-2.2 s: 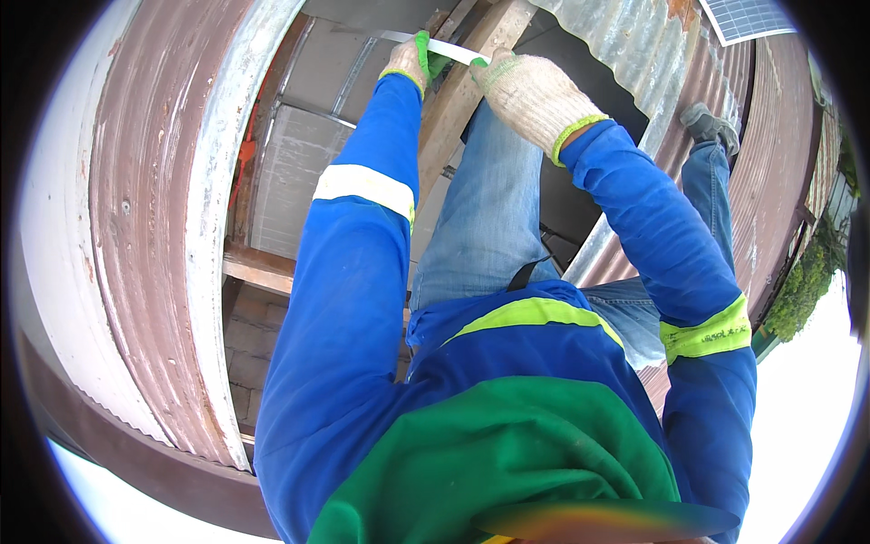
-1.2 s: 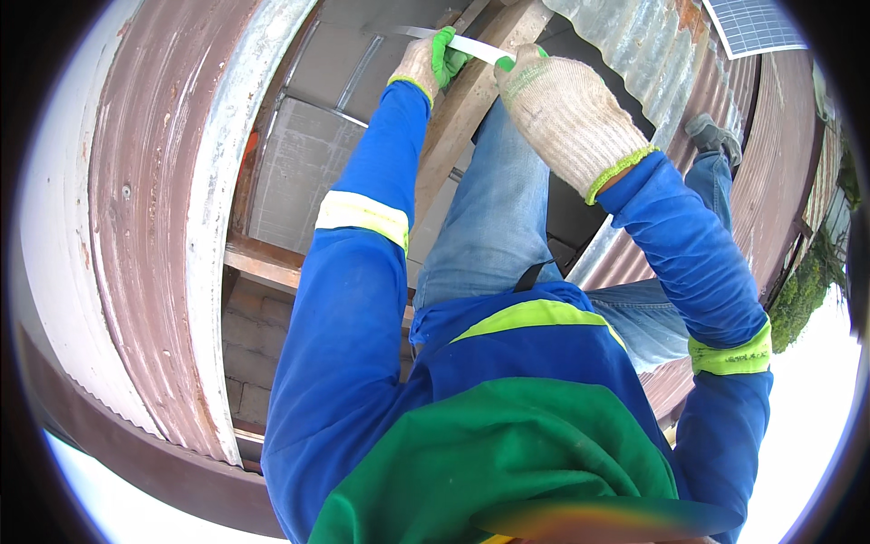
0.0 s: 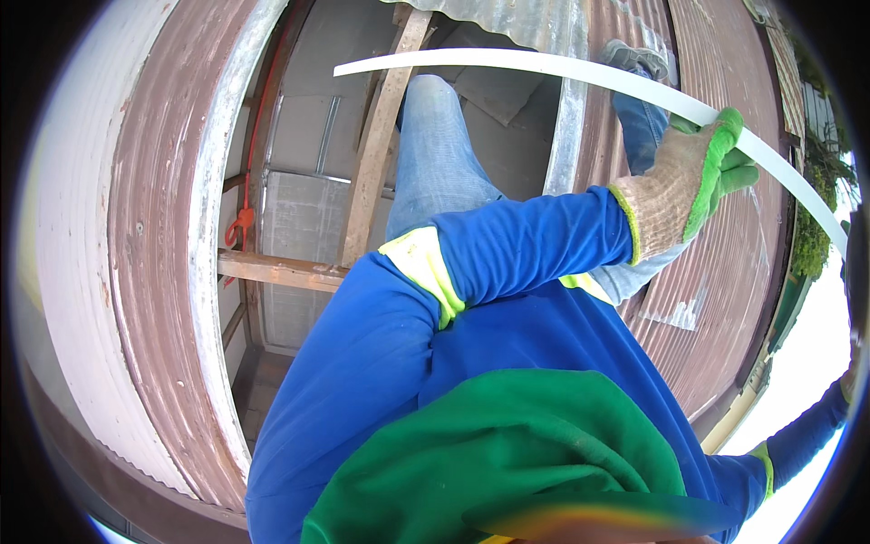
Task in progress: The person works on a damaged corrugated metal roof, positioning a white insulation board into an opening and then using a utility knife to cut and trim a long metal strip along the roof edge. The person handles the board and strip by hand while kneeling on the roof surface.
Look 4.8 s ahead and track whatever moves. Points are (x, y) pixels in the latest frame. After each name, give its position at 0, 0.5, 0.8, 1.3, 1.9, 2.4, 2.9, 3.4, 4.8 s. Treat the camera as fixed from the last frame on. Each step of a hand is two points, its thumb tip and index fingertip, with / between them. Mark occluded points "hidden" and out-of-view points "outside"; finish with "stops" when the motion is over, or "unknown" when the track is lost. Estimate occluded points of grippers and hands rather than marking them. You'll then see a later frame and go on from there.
long metal strip: (652, 92) (658, 137) (659, 155) (530, 129) (542, 137) (512, 145) (505, 147) (519, 161) (549, 136)
left hand: (724, 111)/(728, 121) (476, 96)/(451, 68) (393, 115)/(363, 107) (384, 124)/(355, 115) (385, 126)/(356, 118) (393, 122)/(364, 115) (395, 121)/(365, 114) (397, 120)/(367, 113) (403, 117)/(373, 111)

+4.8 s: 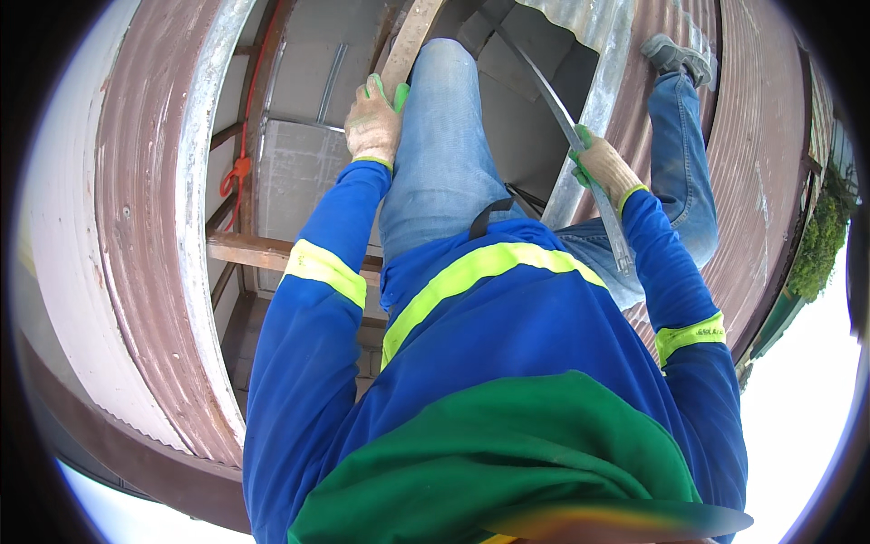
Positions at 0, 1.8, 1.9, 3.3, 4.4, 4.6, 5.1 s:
long metal strip: (568, 126) (533, 95) (537, 98) (547, 99) (561, 53) (564, 74) (559, 118)
left hand: (406, 89)/(373, 78) (405, 96)/(372, 87) (402, 98)/(370, 90) (580, 152)/(559, 142) (572, 90)/(572, 98) (558, 106)/(565, 121) (549, 176)/(548, 194)
right hand: (575, 154)/(572, 129) (535, 106)/(534, 102) (533, 108)/(533, 102) (555, 133)/(549, 124) (554, 69)/(557, 72) (547, 89)/(543, 95) (541, 136)/(536, 138)

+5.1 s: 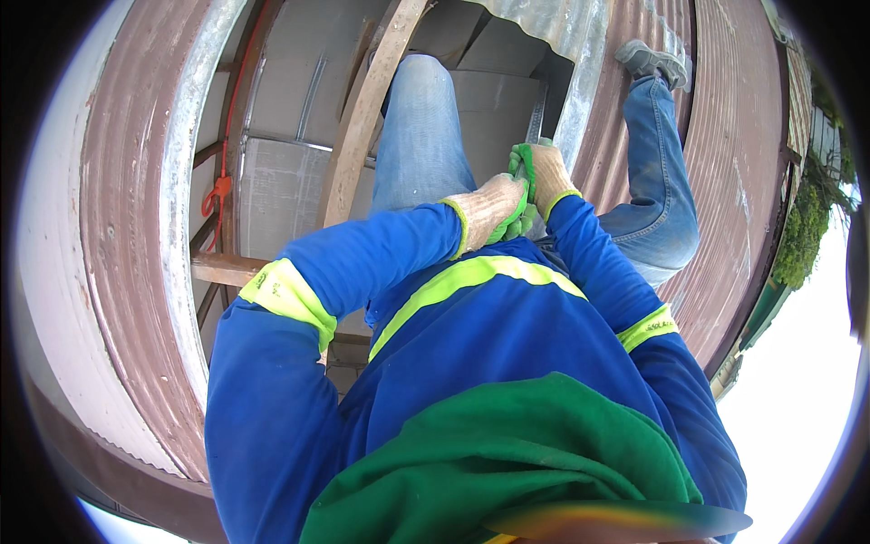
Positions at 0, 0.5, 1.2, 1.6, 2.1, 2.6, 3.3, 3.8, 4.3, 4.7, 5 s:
long metal strip: (536, 129) (521, 132) (521, 167) (526, 122) (529, 120) (526, 116) (520, 99) (524, 100) (522, 145) stops
gray flat board: hidden hidden (527, 69) (518, 61) (507, 51) (495, 42) stops
left hand: (527, 186)/(527, 204) (538, 193)/(539, 218) (569, 192)/(572, 209) (564, 185)/(558, 199) (521, 161)/(515, 166) (536, 178)/(524, 167) (531, 143)/(531, 136) (526, 136)/(536, 147) (519, 180)/(525, 192) (504, 204)/(506, 209) (501, 184)/(506, 196)
right hand: (518, 148)/(513, 150) (516, 141)/(512, 141) (524, 167)/(521, 165) (519, 126)/(514, 120) (501, 139)/(501, 132) (515, 141)/(514, 137) (505, 116)/(502, 114) (511, 126)/(515, 127) (509, 169)/(511, 169) (506, 176)/(505, 175) (500, 175)/(500, 175)

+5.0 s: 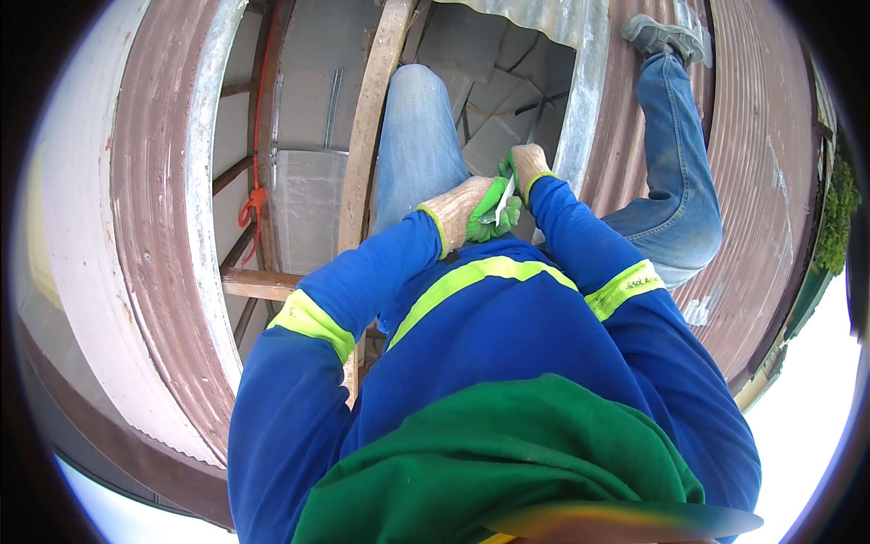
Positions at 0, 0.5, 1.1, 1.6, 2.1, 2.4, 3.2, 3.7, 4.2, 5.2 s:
long metal strip: (527, 143) (528, 133) (480, 85) (505, 100) (467, 116) (480, 121) (538, 90) (522, 46) (519, 68) (537, 121)
left hand: (507, 186)/(514, 198) (512, 183)/(520, 196) (508, 130)/(517, 134) (528, 150)/(543, 157) (506, 162)/(521, 165) (530, 182)/(541, 178) (541, 150)/(541, 145) (530, 88)/(531, 87) (548, 122)/(543, 120) (527, 166)/(520, 168)
right hand: (517, 172)/(517, 172) (503, 159)/(503, 157) (483, 112)/(485, 109) (515, 127)/(516, 125) (480, 141)/(481, 132) (494, 147)/(495, 143) (527, 124)/(526, 114) (517, 57)/(515, 60) (522, 100)/(516, 84) (512, 147)/(514, 139)

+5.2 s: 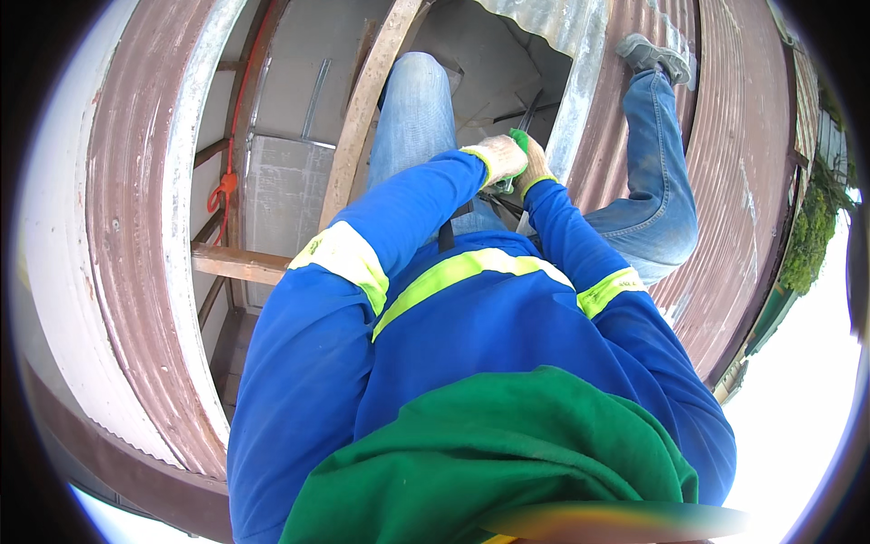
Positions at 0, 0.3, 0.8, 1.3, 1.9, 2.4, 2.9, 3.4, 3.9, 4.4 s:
long metal strip: (525, 122) (513, 110) (538, 86) (512, 102) (491, 80) (505, 68) (516, 72) (511, 54) (514, 77) (527, 140)
left hand: (513, 163)/(506, 166) (515, 158)/(508, 159) (547, 127)/(537, 119) (534, 160)/(519, 154) (537, 123)/(511, 117) (557, 111)/(537, 97) (544, 119)/(537, 119) (547, 91)/(531, 88) (541, 123)/(535, 123) (555, 165)/(551, 182)
right hand: (497, 146)/(499, 139) (517, 121)/(507, 123) (545, 99)/(535, 104) (514, 115)/(510, 117) (510, 87)/(497, 90) (527, 78)/(518, 85) (522, 78)/(517, 88) (520, 57)/(514, 66) (520, 83)/(515, 93) (534, 156)/(527, 152)

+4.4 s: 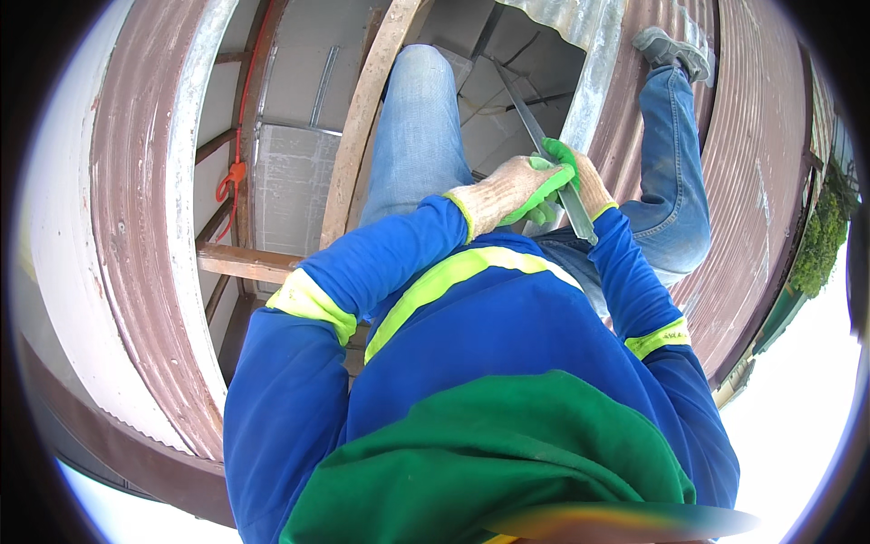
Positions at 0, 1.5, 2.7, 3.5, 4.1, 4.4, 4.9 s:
long metal strip: (537, 136) (522, 134) (511, 119) (529, 144) (494, 167) (493, 165) (507, 162)
gray flat board: (455, 65) (507, 83) (489, 83) (483, 87) (500, 85) stops
left hand: (565, 166)/(560, 183) (538, 159)/(513, 165) (526, 171)/(525, 168) (517, 186)/(519, 191) (553, 241)/(544, 245) (551, 210)/(547, 236) (555, 213)/(552, 240)
right hand: (544, 152)/(537, 148) (491, 163)/(490, 165) (499, 128)/(493, 134) (503, 172)/(507, 171) (486, 194)/(485, 185) (481, 192)/(483, 184) (494, 191)/(493, 185)

